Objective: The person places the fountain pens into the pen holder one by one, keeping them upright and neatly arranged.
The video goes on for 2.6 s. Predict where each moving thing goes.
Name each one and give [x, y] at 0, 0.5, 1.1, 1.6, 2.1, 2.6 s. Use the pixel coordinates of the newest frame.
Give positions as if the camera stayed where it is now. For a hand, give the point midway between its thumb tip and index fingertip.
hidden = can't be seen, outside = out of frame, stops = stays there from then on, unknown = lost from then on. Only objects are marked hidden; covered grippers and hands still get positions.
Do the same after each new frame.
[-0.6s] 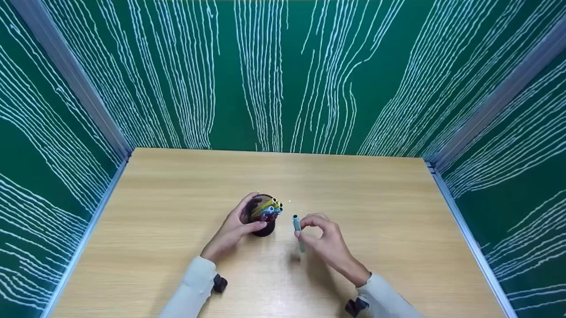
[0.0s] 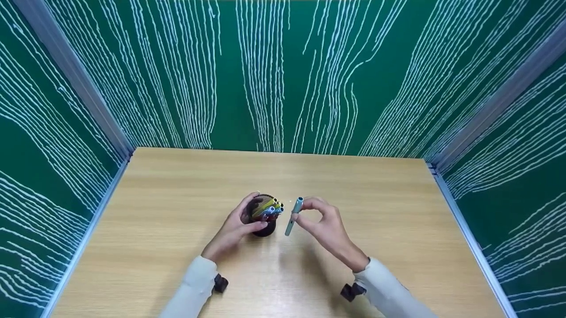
light teal fountain pen: [294, 216] [286, 202] [278, 197] [274, 203] stops
right hand: [304, 211] [297, 198] [291, 193] [287, 200] stops

